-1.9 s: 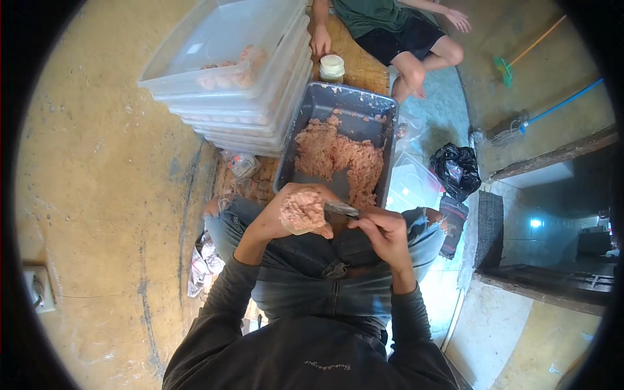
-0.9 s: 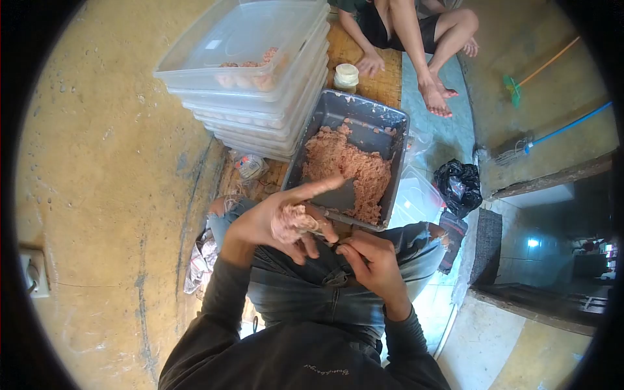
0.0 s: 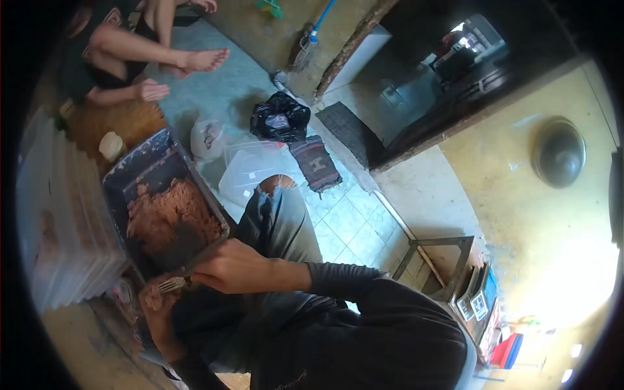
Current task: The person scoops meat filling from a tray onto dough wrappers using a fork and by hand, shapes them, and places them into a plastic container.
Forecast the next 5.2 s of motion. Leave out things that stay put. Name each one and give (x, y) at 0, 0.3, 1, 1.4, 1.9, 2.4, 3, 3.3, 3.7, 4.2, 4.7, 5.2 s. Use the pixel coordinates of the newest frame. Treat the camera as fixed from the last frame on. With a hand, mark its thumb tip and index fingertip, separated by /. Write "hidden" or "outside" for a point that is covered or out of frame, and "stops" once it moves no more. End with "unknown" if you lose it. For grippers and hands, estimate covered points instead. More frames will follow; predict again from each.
metal fork: (178, 283) (180, 289) (182, 290) (183, 303) (183, 300) (185, 292) (191, 288) (191, 272) (181, 286) (179, 297) (181, 295) (194, 297)
dough wrapper with meat filling: (156, 295) (159, 298) (166, 290) (170, 296) (169, 294) (174, 290) (183, 287) (177, 273) (178, 286) (184, 287) (184, 295) (190, 298)
left hand: (177, 297)/(165, 276) (180, 291)/(172, 286) (188, 288)/(167, 267) (186, 288)/(174, 275) (188, 288)/(178, 282) (191, 284)/(179, 280) (198, 276)/(179, 252) (202, 281)/(180, 260) (199, 287)/(182, 281) (203, 290)/(188, 284) (204, 296)/(192, 292) (213, 299)/(197, 295)
right hand: (198, 280)/(206, 275) (195, 286)/(203, 279) (203, 281)/(202, 273) (207, 297)/(184, 288) (211, 301)/(198, 296) (213, 291)/(199, 285) (221, 294)/(202, 288) (219, 267)/(198, 264) (206, 282)/(185, 279) (200, 290)/(185, 288) (208, 281)/(191, 280) (217, 283)/(197, 288)

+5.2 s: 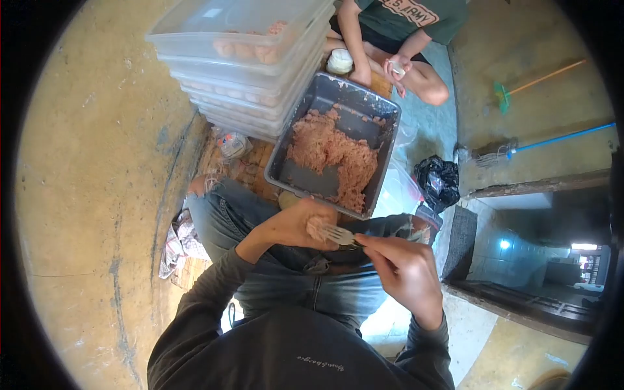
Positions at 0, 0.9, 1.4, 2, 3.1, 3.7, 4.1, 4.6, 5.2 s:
metal fork: (343, 237) (365, 211) (359, 218) (358, 222) (390, 220) (375, 225) stops
dough wrapper with meat filling: (319, 228) (303, 188) (329, 208) (329, 210) outside (288, 17) (288, 19) (297, 23) (297, 23)
left hand: (335, 248)/(327, 233) (324, 187)/(322, 179) (354, 220)/(341, 206) (344, 231)/(345, 205) (268, 2)/outside (272, 25)/(294, 17) (279, 19)/(297, 20) (281, 103)/(307, 71) (299, 222)/(303, 213)
right hand: (374, 250)/(359, 237) (375, 228)/(373, 214) (375, 239)/(374, 233) (375, 245)/(380, 239) (400, 238)/(391, 240) (383, 242)/(379, 241) stops

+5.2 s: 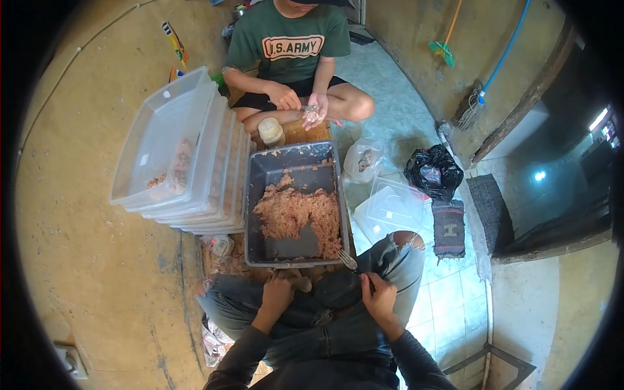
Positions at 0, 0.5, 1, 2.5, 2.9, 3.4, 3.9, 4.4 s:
metal fork: (350, 262) (347, 263) (345, 265) (345, 263) (348, 264) (345, 249) (329, 244) (323, 238)
round dough wrapper: hidden hidden (293, 277) (290, 286) (294, 283) (291, 285) (284, 282) (305, 294)
left hand: (294, 287)/(294, 278) (291, 280)/(290, 279) (290, 281)/(288, 276) (289, 283)/(298, 285) (283, 281)/(294, 280) (293, 287)/(297, 283) (289, 284)/(292, 279) (308, 291)/(318, 289)
right hand: (363, 275)/(365, 278) (362, 276)/(364, 278) (359, 276)/(362, 278) (358, 275)/(360, 275) (357, 277)/(358, 274) (359, 260)/(358, 255) (341, 248)/(343, 245) (329, 235)/(333, 233)

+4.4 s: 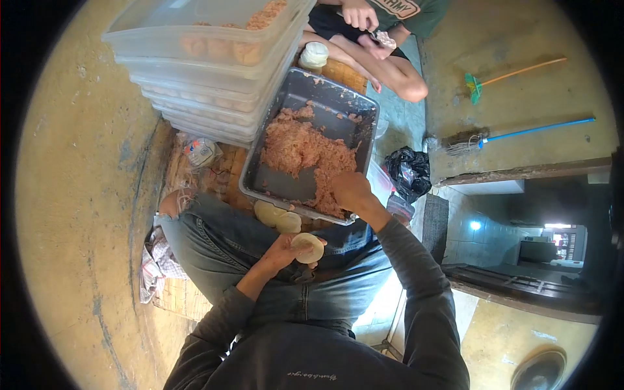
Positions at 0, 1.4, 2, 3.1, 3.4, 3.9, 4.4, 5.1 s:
metal fork: (331, 191) (302, 221) (326, 178) (306, 157) (305, 174) (305, 214) (310, 229) (316, 226)
round dough wrapper: (307, 248) (284, 213) (235, 194) (241, 192) (240, 190) (286, 196) (310, 213) (307, 217)
left hand: (315, 246)/(322, 246) (267, 197)/(291, 194) (213, 186)/(241, 175) (219, 187)/(241, 170) (219, 184)/(241, 166) (260, 187)/(288, 176) (305, 212)/(317, 195) (296, 208)/(313, 199)
right hand: (341, 192)/(344, 191) (323, 241)/(315, 223) (324, 189)/(323, 188) (300, 178)/(304, 177) (267, 175)/(273, 172) (319, 226)/(313, 215) (329, 231)/(326, 233) (336, 247)/(328, 232)

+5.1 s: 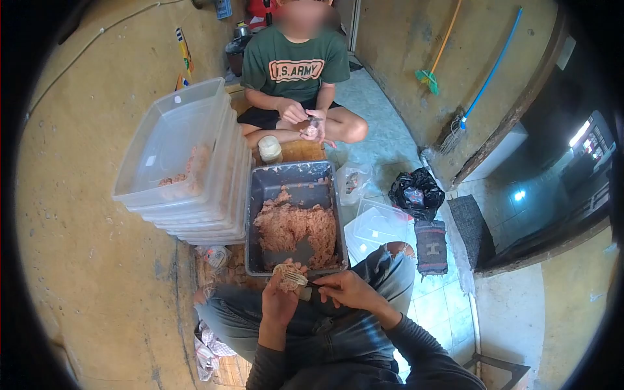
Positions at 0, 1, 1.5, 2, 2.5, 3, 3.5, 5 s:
metal fork: (299, 280) (306, 282) (324, 259) (324, 241) (298, 243) (292, 280) (297, 255) (308, 269)
round dough wrapper: (289, 276) (281, 283) (271, 279) (246, 283) (256, 275) (282, 274) (257, 276) (279, 270)
left hand: (276, 271)/(290, 261) (275, 275)/(286, 272) (258, 271)/(272, 262) (235, 277)/(248, 267) (244, 275)/(254, 262) (273, 274)/(284, 263) (247, 276)/(254, 264) (272, 270)/(279, 255)
right hand: (322, 291)/(313, 281) (327, 285)/(328, 281) (340, 271)/(339, 271) (331, 242)/(333, 238) (313, 243)/(314, 243) (309, 281)/(313, 279) (309, 263)/(316, 265) (325, 272)/(329, 271)

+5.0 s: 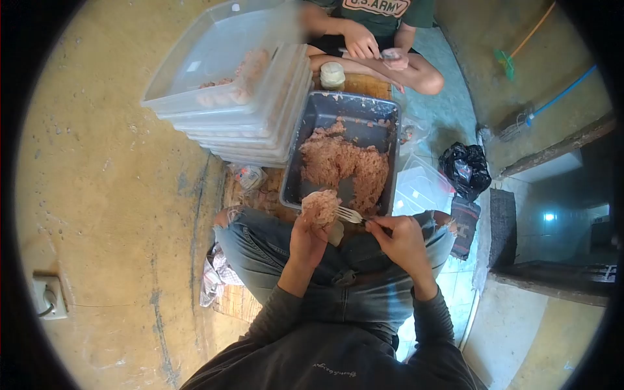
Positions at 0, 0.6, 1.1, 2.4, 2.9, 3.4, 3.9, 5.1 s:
metal fork: (352, 215) (337, 208) (341, 230) (341, 224) (326, 246) (324, 248) (332, 235) (326, 244)
round dough wrapper: (320, 208) (314, 190) (307, 213) (301, 218) (298, 241) (298, 229) (298, 226) (309, 235)
left hand: (312, 206)/(323, 191) (295, 234)/(302, 150) (325, 227)/(319, 205) (326, 241)/(335, 206) (321, 269)/(333, 210) (336, 245)/(309, 222) (319, 237)/(321, 226) (331, 252)/(331, 239)
right hand: (370, 224)/(374, 224) (363, 223)/(359, 222) (368, 241)/(365, 239) (359, 241)/(362, 239) (345, 258)/(345, 251) (333, 257)/(336, 251) (353, 251)/(357, 246) (349, 254)/(355, 252)

